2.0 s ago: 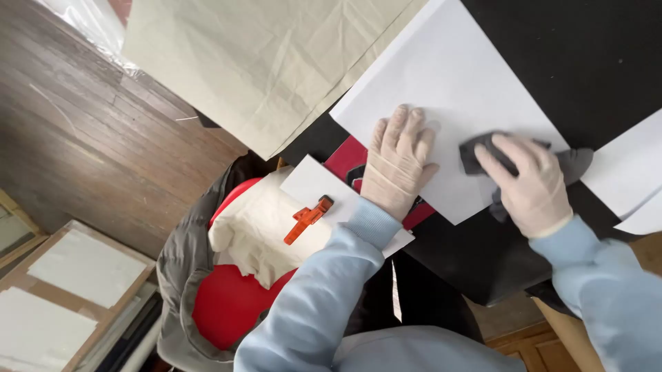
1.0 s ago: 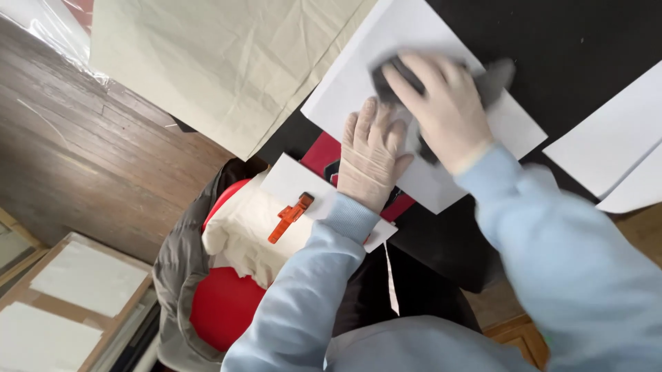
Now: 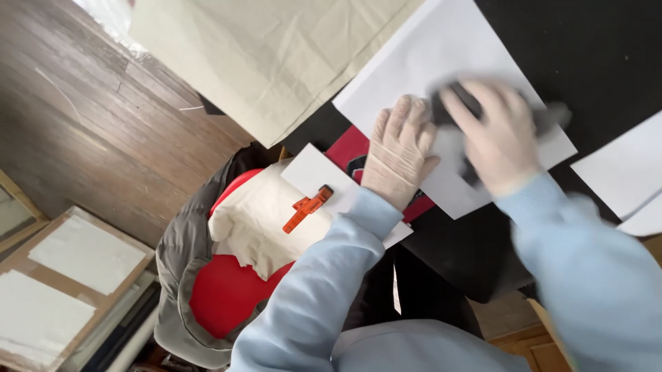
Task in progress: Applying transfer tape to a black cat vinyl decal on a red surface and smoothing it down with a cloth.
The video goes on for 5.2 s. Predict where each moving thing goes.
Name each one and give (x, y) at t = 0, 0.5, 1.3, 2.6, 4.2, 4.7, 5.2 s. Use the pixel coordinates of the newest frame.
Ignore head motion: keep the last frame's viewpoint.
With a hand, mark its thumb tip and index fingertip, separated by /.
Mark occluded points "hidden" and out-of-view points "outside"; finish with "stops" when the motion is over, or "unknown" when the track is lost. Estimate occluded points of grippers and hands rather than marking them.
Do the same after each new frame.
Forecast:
dark gray cloth: (481, 114) (519, 160) (469, 85) (604, 198) hidden (591, 185) (591, 185)
white paper sheet: (453, 95) (453, 95) (453, 95) (453, 95) (529, 105) (613, 119) outside
red sheet with black decal: (350, 153) (350, 153) (350, 153) (350, 153) (408, 160) (448, 140) (440, 151)
orange spring clamp: hidden hidden hidden (396, 237) (369, 251) (374, 250) (362, 253)
white board strip: (339, 192) (339, 192) (339, 192) (339, 192) (356, 204) (359, 204) (347, 207)
left hand: (435, 167)/(434, 122) (440, 162)/(440, 115) (447, 163)/(445, 117) (439, 161)/(438, 117) (356, 215)/(352, 213) (357, 215)/(353, 211) (341, 214)/(340, 205)
right hand: (468, 119)/(448, 95) (513, 165)/(494, 143) (458, 94)/(441, 65) outside (595, 141)/(629, 111) unknown

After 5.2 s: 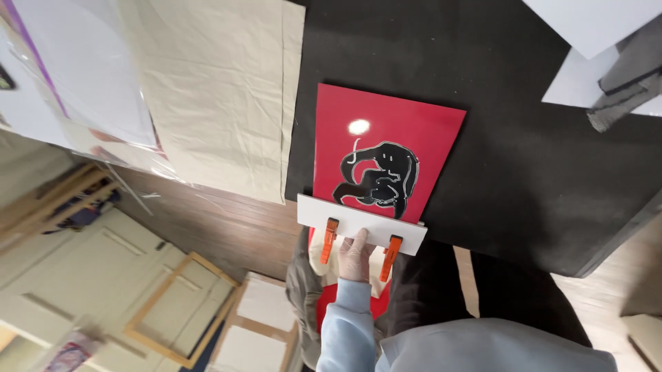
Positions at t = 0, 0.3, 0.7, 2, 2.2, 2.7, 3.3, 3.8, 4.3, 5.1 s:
red sheet with black decal: (383, 157) (365, 161) (357, 159) (374, 193) stops
orange spring clamp: (390, 258) (379, 260) (371, 258) (478, 278) (544, 206) (548, 201) stops
orange spring clamp: (329, 240) (320, 242) (312, 239) (324, 241) (324, 241) (339, 240) (330, 237) (387, 306) (509, 235) (509, 235)
white board strip: (361, 224) (347, 226) (338, 224) (352, 212) (361, 212) (375, 217) (362, 222) (361, 220) (355, 213) (336, 217)
white board strip: hidden hidden hidden hidden hidden hidden hidden hidden (411, 210) (411, 236)
left hand: (361, 231)/(362, 222) (350, 232)/(352, 225) (342, 229)/(343, 222) (353, 224)/(355, 213) (361, 227)/(360, 211) (337, 261)/(326, 226) (341, 243)/(334, 235) (386, 311)/(373, 282) (422, 271)/(405, 249) (383, 232)/(334, 230)

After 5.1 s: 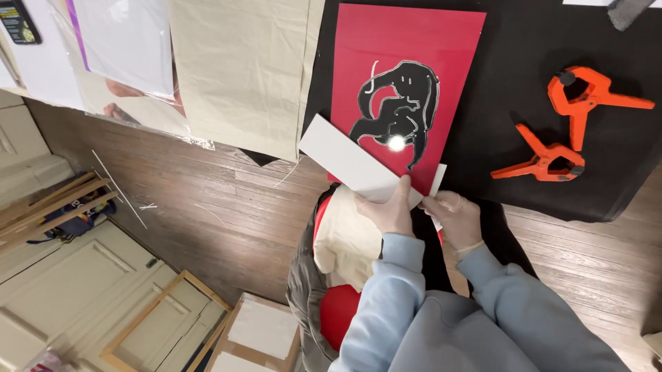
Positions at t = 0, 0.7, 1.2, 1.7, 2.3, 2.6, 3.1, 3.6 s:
red sheet with black decal: (403, 98) (403, 98) (403, 98) (403, 98) (380, 78) (384, 75) (391, 80) (385, 84)
white board strip: (357, 165) (343, 192) outside outside stops
white board strip: (437, 186) (550, 252) outside outside hidden hidden hidden hidden
left hand: (407, 178)/(355, 185) (387, 211)/(349, 198) (284, 27)/outside outside (375, 187)/(384, 134) (372, 176)/(384, 144) (373, 183)/(388, 145) (372, 183)/(387, 147)
right hand: (429, 201)/(426, 198) (612, 299)/(609, 288) outside outside (472, 204)/(471, 186) (507, 211)/(506, 191) (463, 210)/(462, 189) (418, 215)/(429, 182)

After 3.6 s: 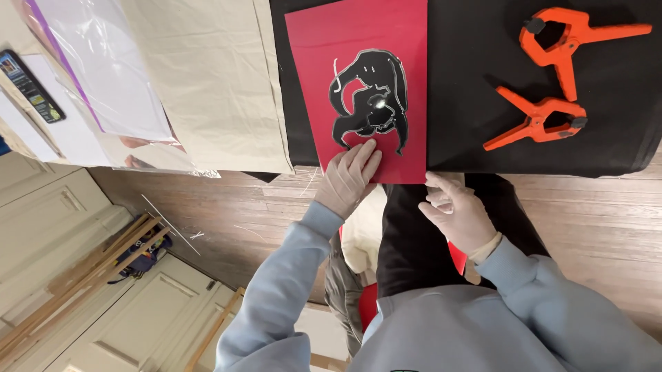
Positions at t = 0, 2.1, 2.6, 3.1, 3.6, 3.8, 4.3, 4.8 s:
red sheet with black decal: (364, 93) hidden (392, 5) outside outside outside outside outside
white grid-printed backing paper: hidden (375, 111) (375, 116) (383, 126) (379, 130) (384, 129) (388, 118) (377, 133)
left hand: (374, 186)/(378, 150) (303, 33)/(298, 42) outside/(337, 4) outside outside outside outside outside
right hand: (423, 209)/(428, 174) (394, 24)/(405, 38) (389, 33)/(400, 41) (395, 64)/(395, 58) (390, 66)/(394, 62) (392, 77)/(399, 78) (388, 161)/(390, 158) (376, 201)/(379, 197)

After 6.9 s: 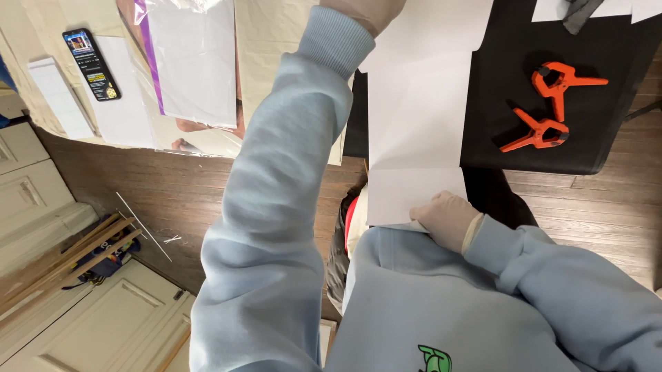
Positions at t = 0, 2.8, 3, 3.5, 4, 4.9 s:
red sheet with black decal: (429, 23) (416, 25) (407, 26) (390, 28) (410, 41) (408, 85)
white grid-printed backing paper: (417, 145) (484, 185) (483, 162) (481, 166) (486, 171) (498, 195)
left hand: outside/(380, 4) outside outside (347, 4)/outside (383, 73)/(382, 72) (403, 129)/(402, 135)
right hand: (428, 224)/(420, 222) (564, 283)/(551, 270) (563, 259)/(543, 253) (555, 254)/(542, 247) (559, 254)/(539, 240) (555, 261)/(522, 238)

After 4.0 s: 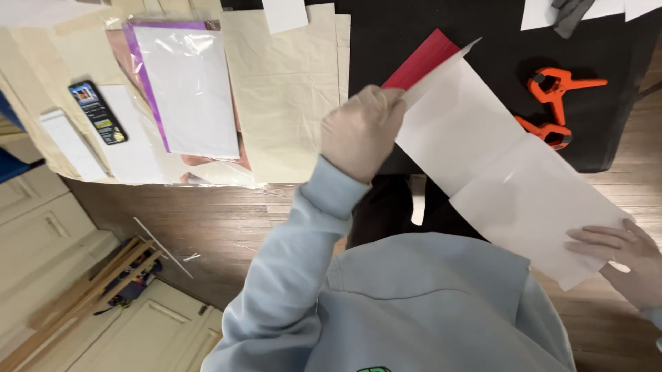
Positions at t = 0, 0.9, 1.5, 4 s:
red sheet with black decal: (426, 64) (423, 103) (425, 91) (415, 95)
white grid-printed backing paper: (507, 176) (522, 202) (497, 150) hidden
left hand: (399, 98)/(398, 97) (422, 147)/(421, 154) (432, 141)/(424, 136) (418, 151)/(422, 156)
right hand: (593, 258)/(570, 245) (591, 269)/(552, 246) (487, 140)/(514, 100) unknown

